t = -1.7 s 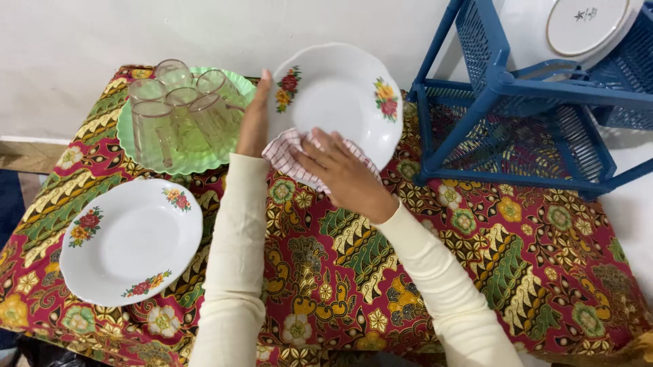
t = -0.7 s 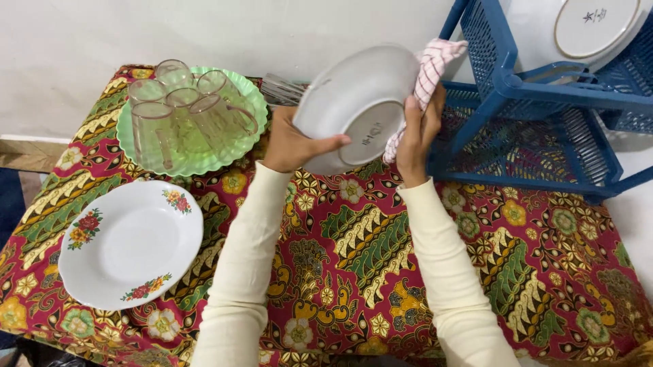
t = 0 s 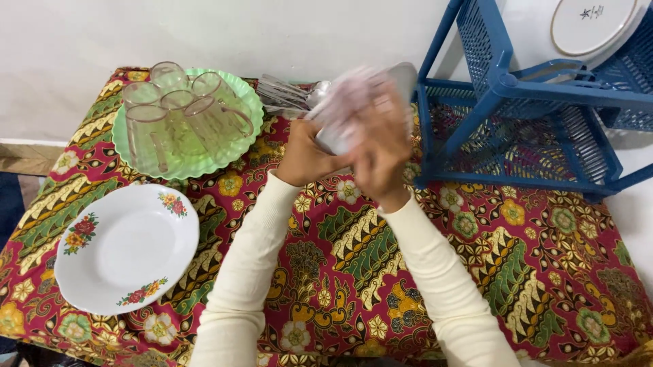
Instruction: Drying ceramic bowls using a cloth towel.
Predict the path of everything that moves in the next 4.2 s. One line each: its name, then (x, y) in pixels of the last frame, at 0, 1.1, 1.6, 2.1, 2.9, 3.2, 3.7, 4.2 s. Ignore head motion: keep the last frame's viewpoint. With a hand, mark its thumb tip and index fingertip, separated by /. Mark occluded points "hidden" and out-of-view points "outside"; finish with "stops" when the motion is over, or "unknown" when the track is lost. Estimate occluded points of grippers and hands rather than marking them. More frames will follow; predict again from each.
white floral ceramic bowl: (365, 107) (374, 134) (363, 152) (366, 153) (372, 141) (376, 141) stops
red and white checked towel: (355, 102) (414, 150) (365, 145) (368, 146) (379, 130) (397, 134) (409, 135) (413, 132)
left hand: (363, 155)/(355, 137) (353, 172)/(341, 154) (356, 176)/(345, 158) (354, 176)/(342, 160) (367, 168)/(356, 153) (363, 173)/(353, 151) (369, 172)/(356, 153) (369, 170)/(358, 156)
right hand: (355, 139)/(346, 115) (436, 85)/(417, 113) (378, 116)/(375, 132) (358, 128)/(368, 145) (398, 92)/(394, 119) (420, 83)/(413, 117) (436, 75)/(428, 117) (448, 77)/(434, 114)

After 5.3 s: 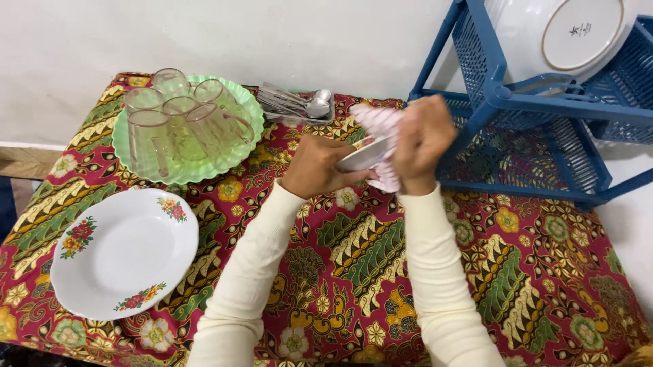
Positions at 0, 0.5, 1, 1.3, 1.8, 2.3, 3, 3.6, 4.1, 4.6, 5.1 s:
white floral ceramic bowl: (373, 153) (367, 163) (367, 148) (335, 94) (339, 109) (292, 80) (291, 77) (322, 85) (348, 105) (315, 85) (323, 90)
red and white checked towel: (383, 141) (375, 150) (407, 123) (311, 123) (360, 113) (363, 126) (360, 133) (336, 147) (377, 123) (382, 146) (343, 150)
left hand: (369, 175)/(355, 164) (365, 180)/(347, 172) (353, 142)/(348, 159) (278, 105)/(300, 119) (280, 96)/(298, 125) (224, 87)/(252, 109) (216, 87)/(244, 105) (238, 84)/(276, 99) (277, 93)/(293, 125) (236, 89)/(262, 113) (244, 76)/(280, 106)
right hand: (411, 108)/(397, 126) (361, 126)/(372, 147) (443, 88)/(427, 103) (315, 143)/(307, 128) (366, 108)/(358, 92) (352, 115)/(342, 112) (348, 126)/(334, 123) (332, 145)/(314, 145) (368, 119)/(355, 108) (370, 136)/(354, 131) (343, 145)/(321, 140)

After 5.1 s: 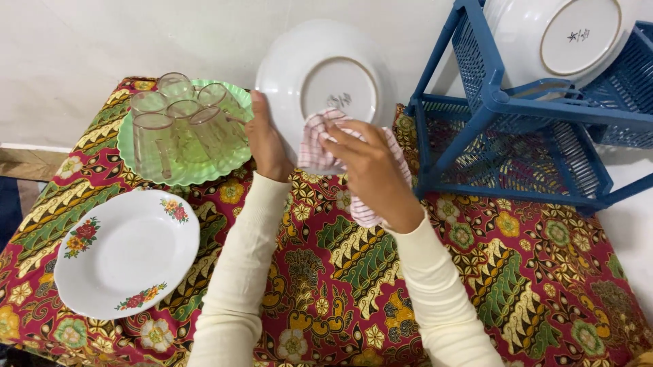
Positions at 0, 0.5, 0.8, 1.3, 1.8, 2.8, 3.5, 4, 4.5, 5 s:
white floral ceramic bowl: (325, 96) (349, 115) (314, 94) (341, 112) (353, 121) (367, 117) (296, 77) (276, 71) (313, 96) (332, 118)
red and white checked towel: (345, 155) (370, 128) (362, 151) (357, 140) (411, 121) (356, 138) (346, 141) (321, 162) (379, 130) (343, 143)
left hand: (249, 81)/(284, 111) (279, 97)/(301, 125) (232, 86)/(265, 105) (269, 87)/(298, 122) (288, 105)/(302, 141) (310, 120)/(315, 158) (224, 118)/(251, 138) (199, 115)/(216, 89) (230, 78)/(259, 105) (285, 98)/(301, 140)
right hand: (345, 150)/(323, 144) (354, 126)/(341, 110) (360, 142)/(341, 139) (347, 139)/(328, 128) (407, 107)/(399, 87) (354, 134)/(332, 118) (356, 127)/(352, 101) (287, 164)/(281, 152) (382, 111)/(369, 93) (310, 146)/(302, 136)

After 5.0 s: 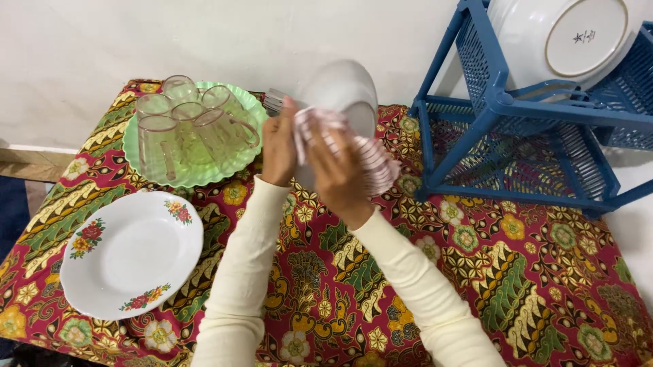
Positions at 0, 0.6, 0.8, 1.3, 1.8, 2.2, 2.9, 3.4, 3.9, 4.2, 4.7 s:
white floral ceramic bowl: (335, 120) (318, 85) (328, 88) (350, 96) (292, 101) (352, 125) (346, 125) (321, 107) (353, 131) (314, 106) (369, 149)
red and white checked towel: (345, 145) (372, 133) (377, 140) (354, 130) (329, 159) (400, 132) (374, 119) (361, 145) (353, 149) (360, 148) (367, 136)
left hand: (288, 100)/(303, 142) (229, 87)/(263, 97) (243, 96)/(275, 95) (310, 101)/(322, 95) (227, 90)/(250, 82) (282, 99)/(305, 99) (269, 111)/(295, 95) (234, 100)/(274, 86) (283, 108)/(311, 104) (224, 99)/(264, 86) (313, 123)/(335, 117)
right hand: (312, 148)/(304, 137) (374, 130)/(381, 102) (391, 117)/(408, 87) (355, 134)/(356, 129) (300, 168)/(286, 158) (360, 121)/(359, 95) (354, 125)/(351, 91) (329, 175)/(311, 146) (313, 174)/(311, 158) (328, 170)/(316, 138) (311, 155)/(317, 114)

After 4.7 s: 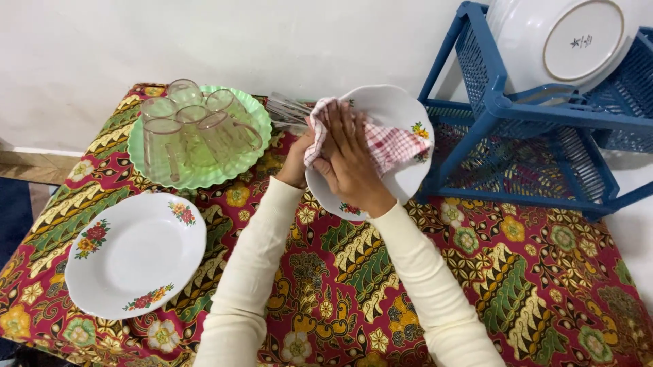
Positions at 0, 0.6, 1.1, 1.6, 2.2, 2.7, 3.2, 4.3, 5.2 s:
white floral ceramic bowl: (369, 152) (366, 154) (365, 187) (362, 158) (365, 153) (357, 164) (339, 99) (336, 144) (339, 97)
red and white checked towel: (367, 139) (378, 136) (403, 145) (410, 134) (408, 131) (377, 141) (366, 145) (375, 144) (376, 141)
left hand: (315, 126)/(337, 120) (320, 124)/(335, 150) (370, 195)/(381, 145) (342, 161)/(361, 127) (347, 147)/(362, 127) (347, 149)/(354, 142) (293, 104)/(302, 136) (321, 137)/(324, 131) (299, 108)/(298, 116)
right hand: (313, 158)/(319, 117) (329, 148)/(334, 111) (403, 120)/(401, 126) (444, 104)/(416, 110) (440, 102)/(425, 112) (386, 126)/(395, 128) (390, 119)/(384, 111) (359, 131)/(366, 138) (405, 113)/(401, 99)

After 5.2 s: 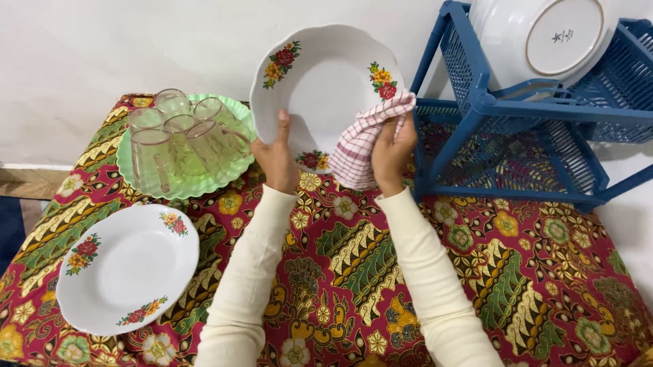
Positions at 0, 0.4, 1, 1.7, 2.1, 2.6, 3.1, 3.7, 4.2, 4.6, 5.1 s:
white floral ceramic bowl: (326, 99) (328, 144) (320, 141) (309, 91) (295, 85) (344, 112) (318, 103) (355, 128) (331, 127) (354, 138) (331, 137)
red and white checked towel: (365, 141) (378, 146) (373, 142) (340, 151) (326, 167) (378, 130) (353, 161) (361, 156) (353, 150) (355, 158) (358, 152)
left hand: (287, 112)/(286, 119) (314, 129)/(281, 90) (299, 118)/(293, 137) (256, 116)/(272, 124) (258, 124)/(275, 134) (281, 112)/(300, 134) (239, 114)/(274, 141) (281, 113)/(301, 150) (269, 106)/(284, 139) (290, 108)/(308, 147) (272, 104)/(282, 144)
right hand: (393, 112)/(388, 98) (369, 121)/(383, 132) (379, 113)/(382, 123) (372, 122)/(362, 121) (343, 142)/(334, 142) (379, 112)/(406, 88) (322, 157)/(304, 154) (321, 148)/(305, 133) (356, 143)/(347, 109) (306, 162)/(299, 131) (363, 152)/(342, 123)

